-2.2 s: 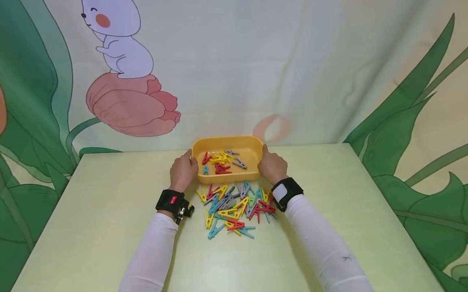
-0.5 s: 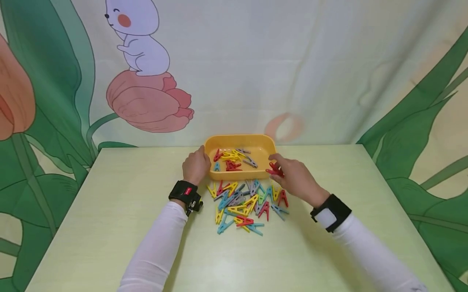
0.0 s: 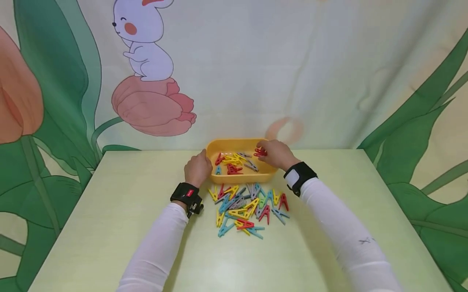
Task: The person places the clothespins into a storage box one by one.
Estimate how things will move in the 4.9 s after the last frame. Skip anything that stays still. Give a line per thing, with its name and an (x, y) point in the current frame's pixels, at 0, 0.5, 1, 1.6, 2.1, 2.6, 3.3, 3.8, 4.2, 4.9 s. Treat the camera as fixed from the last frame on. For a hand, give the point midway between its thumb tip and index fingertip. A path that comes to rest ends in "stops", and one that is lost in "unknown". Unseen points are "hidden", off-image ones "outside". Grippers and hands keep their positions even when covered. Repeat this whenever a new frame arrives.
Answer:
gray-blue clothespin: (279, 216) (279, 216) (279, 216) (277, 214) (274, 171) (256, 163) (264, 165) stops
red clothespin: (246, 225) (246, 225) (246, 225) (246, 225) (246, 225) (246, 225) (246, 225) (245, 228) (244, 230) (244, 158)
right hand: (250, 152) (257, 153) (270, 199) (269, 211) (264, 172) (251, 153) (246, 183) (237, 222) (238, 221) (238, 157)

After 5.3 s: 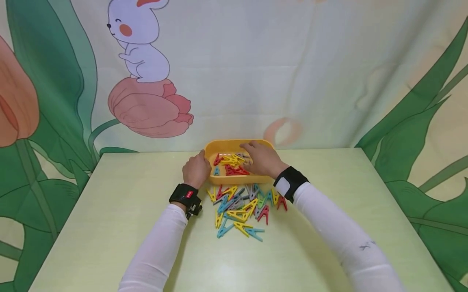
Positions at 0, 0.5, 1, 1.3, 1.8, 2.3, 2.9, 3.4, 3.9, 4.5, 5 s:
light blue clothespin: (254, 233) (254, 233) (254, 233) (254, 231) (255, 219) (259, 159) (250, 171) stops
red clothespin: (282, 203) (282, 203) (282, 203) (282, 203) (282, 203) (282, 203) (282, 203) (282, 203) (282, 203) (284, 204) (261, 159)
right hand: (235, 155) (236, 187) (248, 222) (251, 225) (253, 212) (255, 164) (250, 155) (262, 180) (271, 198) (272, 197) (253, 161)

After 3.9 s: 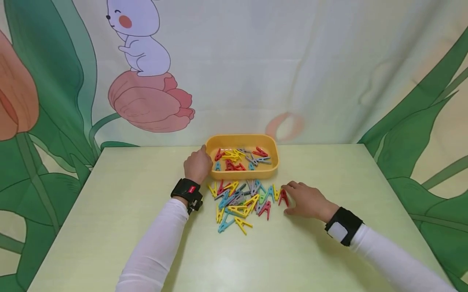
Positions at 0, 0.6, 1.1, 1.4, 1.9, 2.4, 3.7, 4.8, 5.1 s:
red clothespin: (284, 197) (285, 200) (263, 155) (242, 164) stops
yellow clothespin: (238, 210) (238, 210) (238, 210) (238, 210) (238, 210) (238, 210) (252, 149) (254, 157) (254, 157)
right hand: (272, 194) (273, 193) (254, 157) (242, 147) (239, 154) (233, 194) (246, 150) (224, 193) (221, 221)

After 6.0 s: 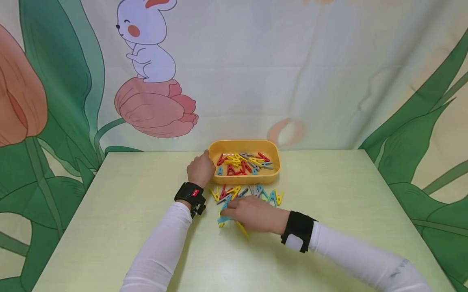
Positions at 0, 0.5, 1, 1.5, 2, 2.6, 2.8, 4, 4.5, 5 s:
light blue clothespin: (225, 218) (250, 160) (249, 171) stops
yellow clothespin: (243, 230) (243, 230) (243, 230) (243, 230) (243, 230) (241, 231) (241, 211) (234, 158) stops
right hand: (225, 208) (246, 159) (245, 157) (237, 182) (237, 223) (240, 225) (239, 208) (240, 155) (252, 174) (273, 190)

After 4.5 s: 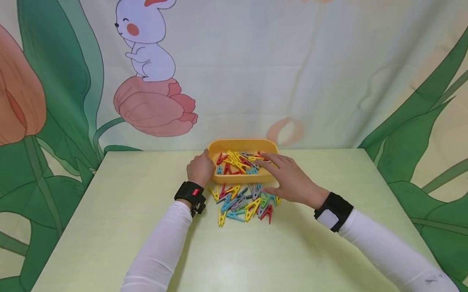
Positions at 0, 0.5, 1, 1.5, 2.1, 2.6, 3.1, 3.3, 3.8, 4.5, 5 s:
yellow clothespin: (278, 199) (278, 199) (280, 197) (284, 207) (268, 161) (254, 159) (254, 159) (254, 159) (254, 159) (254, 159) hidden
yellow clothespin: (253, 205) (253, 205) (253, 205) (253, 205) (253, 205) (253, 205) (253, 205) (253, 205) (253, 205) (251, 208) (258, 160)
right hand: (252, 174) (272, 189) (270, 190) (275, 199) (263, 164) (253, 147) (253, 155) (254, 173) (247, 204) (244, 202) (248, 159)

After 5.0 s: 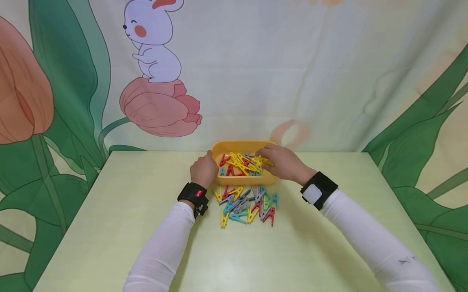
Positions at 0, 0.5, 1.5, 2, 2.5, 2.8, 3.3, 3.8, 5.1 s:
light blue clothespin: (274, 200) (274, 200) (274, 200) (275, 201) (277, 202) (269, 185) (261, 155) (256, 163) (256, 163)
red clothespin: (270, 215) (270, 215) (270, 215) (270, 215) (270, 215) (270, 215) (270, 215) (270, 215) (274, 227)
right hand: (251, 161) (249, 154) (262, 195) (267, 196) (269, 196) (263, 181) (256, 153) (255, 159) (264, 219)

